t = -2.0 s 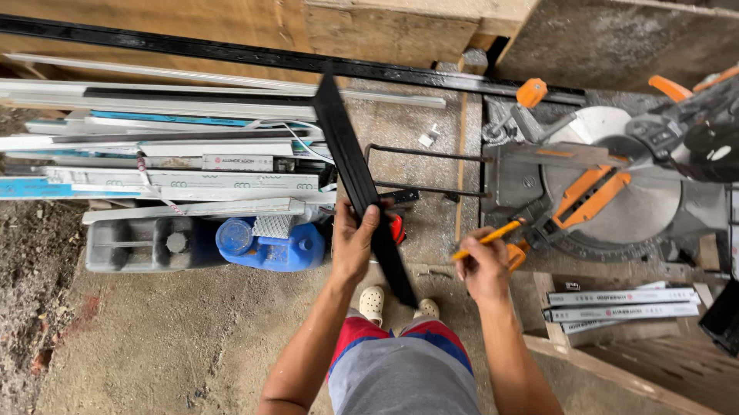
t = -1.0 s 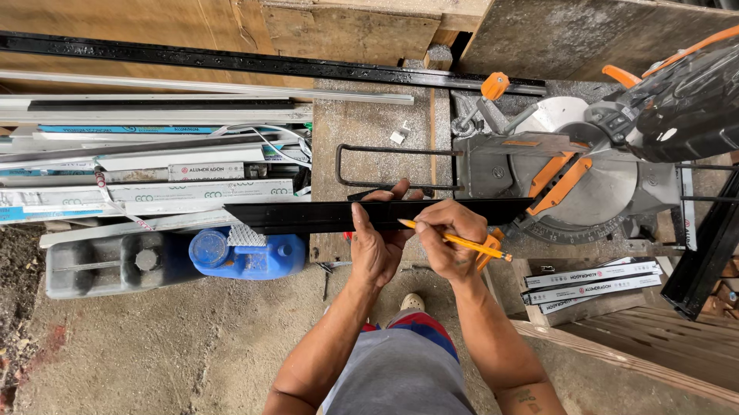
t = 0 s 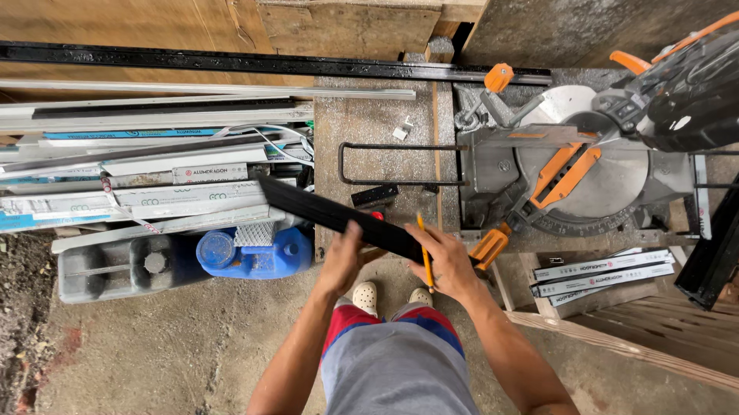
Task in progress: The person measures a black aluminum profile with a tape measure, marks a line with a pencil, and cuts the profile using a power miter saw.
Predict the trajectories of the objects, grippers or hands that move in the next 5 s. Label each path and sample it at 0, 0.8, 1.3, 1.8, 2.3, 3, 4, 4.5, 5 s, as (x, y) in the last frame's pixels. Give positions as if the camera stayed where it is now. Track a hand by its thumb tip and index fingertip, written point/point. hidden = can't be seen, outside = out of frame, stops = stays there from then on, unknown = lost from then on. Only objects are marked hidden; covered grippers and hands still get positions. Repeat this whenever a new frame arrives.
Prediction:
black mitered aluminum profile: (364, 227) (379, 215) (394, 201) stops
orange pencil: (425, 251) (406, 240) (677, 281) (695, 250) (671, 326) (419, 219) stops
red tape measure: (376, 216) (320, 263) (363, 290) (416, 253) (368, 256) (353, 230) stops
black aluminum profile with white label film: (707, 248) (707, 248) (707, 248) (674, 254) (691, 295) (356, 208) (496, 253) (416, 138) (469, 152)
left hand: (355, 230)/(367, 214) (304, 260)/(313, 248) (366, 254)/(367, 243) (433, 264)/(402, 226) (385, 264)/(368, 226) (349, 238)/(343, 207) (427, 253)/(421, 229) (436, 165)/(443, 159) (452, 159)/(451, 152)
right hand: (409, 266)/(412, 226) (396, 241)/(402, 218) (662, 264)/(659, 267) (672, 244)/(690, 259) (649, 300)/(646, 293) (413, 243)/(421, 218) (525, 281)/(556, 247) (467, 246)/(491, 218) (470, 243)/(475, 223)

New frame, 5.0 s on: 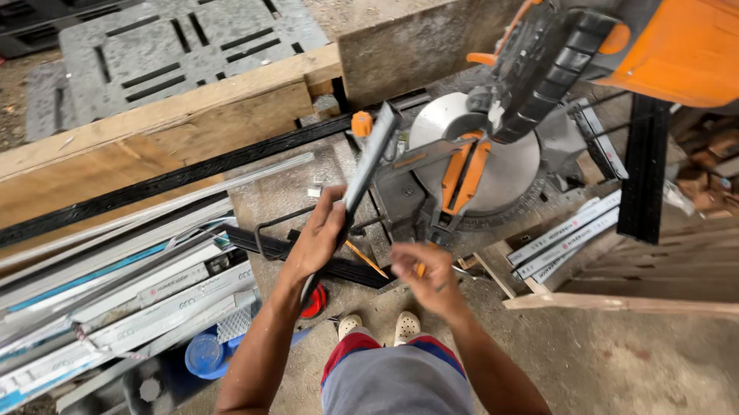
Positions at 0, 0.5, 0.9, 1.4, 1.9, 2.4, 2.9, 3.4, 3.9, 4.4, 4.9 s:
black aluminum profile with white label film: (352, 196) (394, 216) (364, 193) (368, 187) (371, 179) (372, 182) (357, 195) (320, 213) (350, 204) (387, 187) (378, 186)
orange and gray miter saw: (525, 104) (525, 104) (525, 104) (525, 104) (507, 103) (519, 134) (513, 142) (526, 141) (517, 142) (524, 146) (530, 149)
left hand: (340, 208)/(345, 200) (363, 241)/(361, 231) (383, 201)/(356, 192) (391, 194)/(362, 191) (392, 190)/(360, 189) (394, 189)/(360, 182) (380, 197)/(352, 184) (330, 218)/(316, 199) (371, 206)/(344, 193) (397, 193)/(367, 185) (397, 193)/(372, 185)
right hand: (390, 271)/(388, 252) (434, 209)/(453, 181) (448, 173)/(465, 159) (531, 159)/(535, 150) (598, 139)/(607, 133) (597, 145)/(626, 115) (593, 166)/(612, 131) (619, 152)/(646, 120) (597, 144)/(623, 125) unknown

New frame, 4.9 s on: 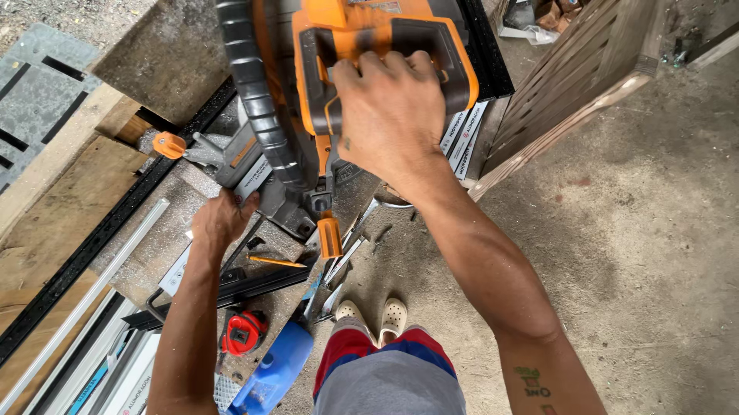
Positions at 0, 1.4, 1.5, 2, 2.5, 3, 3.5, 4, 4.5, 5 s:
black aluminum profile with white label film: (233, 198) (257, 197) (259, 196) (258, 194) (256, 196) (256, 195) (254, 194) (251, 193) (242, 191) (233, 196)
orange and gray miter saw: (318, 86) (305, 98) (306, 98) (305, 95) (300, 98) (302, 93) (301, 95) (314, 97) (317, 103) (314, 114)
left hand: (258, 194)/(235, 199) (281, 188)/(258, 206) (280, 188)/(258, 207) (281, 186)/(259, 207) (278, 186)/(258, 203) (279, 185)/(257, 204) (276, 182)/(256, 203) (273, 185)/(254, 198) (265, 186)/(233, 199) (260, 185)/(237, 197)
right hand: (356, 117)/(354, 83) (387, 113)/(378, 85) (386, 115)/(377, 86) (381, 112)/(374, 94) (376, 119)/(370, 103) (382, 123)/(375, 105) (374, 129)/(368, 106) (383, 136)/(376, 102) (364, 160)/(360, 119) (365, 154)/(362, 121)

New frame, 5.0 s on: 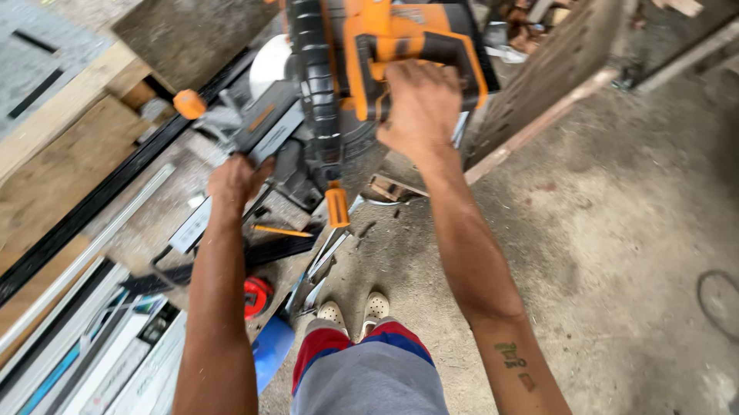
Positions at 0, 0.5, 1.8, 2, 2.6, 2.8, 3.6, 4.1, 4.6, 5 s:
orange and gray miter saw: (341, 81) (336, 86) (358, 72) (359, 71) (355, 31) (356, 17) (362, 32) (357, 37) (352, 45) (347, 57)
right hand: (390, 117)/(393, 82) (400, 111)/(396, 81) (391, 123)/(395, 83) (388, 127)/(395, 81) (380, 48)/(388, 1) (383, 17)/outside (391, 75)/(396, 47) (392, 83)/(397, 51) (389, 89)/(392, 57) (385, 99)/(390, 67)

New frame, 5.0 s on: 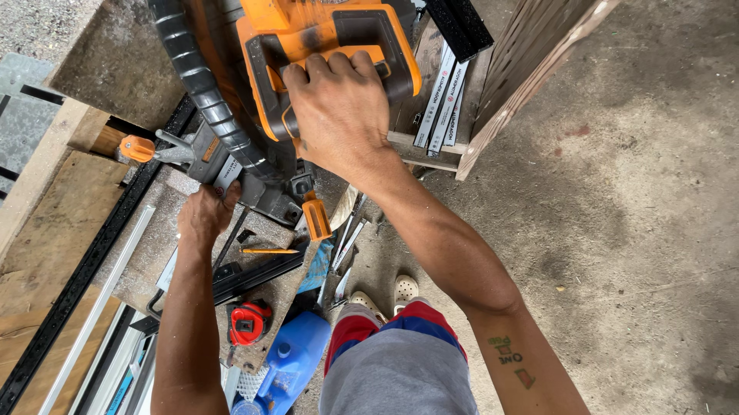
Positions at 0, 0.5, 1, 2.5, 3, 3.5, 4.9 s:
black aluminum profile with white label film: (217, 193) (215, 190) (214, 193) (212, 194) (211, 330) (199, 350) (302, 168)
orange and gray miter saw: (256, 86) (263, 95) (233, 61) (262, 83) (225, 67) (183, 49) (248, 38)
left hand: (239, 184)/(215, 197) (238, 182)/(215, 198) (236, 185)/(214, 198) (233, 187)/(216, 199) (217, 343)/(200, 339) (207, 357)/(194, 351) (267, 254)/(244, 233)
right hand: (317, 118)/(309, 85) (325, 143)/(316, 115) (280, 57)/(268, 13) (326, 133)/(315, 106) unknown

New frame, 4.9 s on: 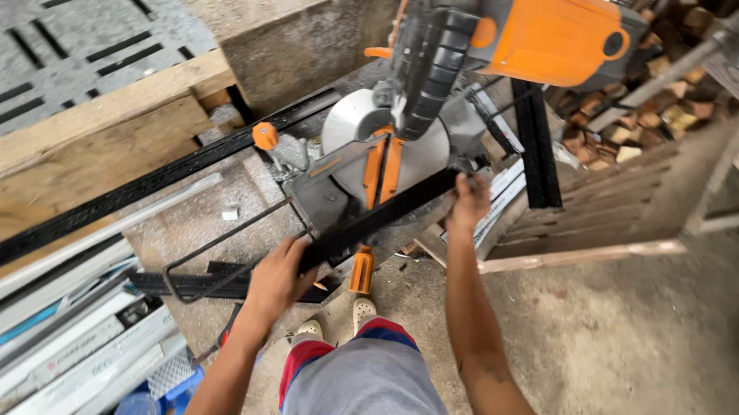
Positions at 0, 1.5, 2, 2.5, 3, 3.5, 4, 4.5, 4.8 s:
orange pencil: hidden (361, 324) (441, 224) (464, 161) (458, 157) (454, 157) (469, 170) (368, 224) (350, 228)
red tape measure: (229, 335) (301, 338) (284, 271) (290, 240) stops
black aluminum profile with white label film: (381, 216) (380, 178) stops
left hand: (314, 271)/(306, 242) (314, 360)/(306, 299) (299, 283)/(288, 267) (305, 250)/(295, 236) (307, 246)/(293, 229) (307, 244)/(292, 230) (303, 250)/(287, 231) stops
right hand: (462, 174)/(474, 172) (337, 336)/(340, 325) (455, 185)/(455, 188) (445, 154)/(448, 161) (439, 153)/(443, 161) (438, 151)/(442, 162) (450, 160)/(447, 164) (338, 224)/(333, 225) (312, 233)/(311, 227)

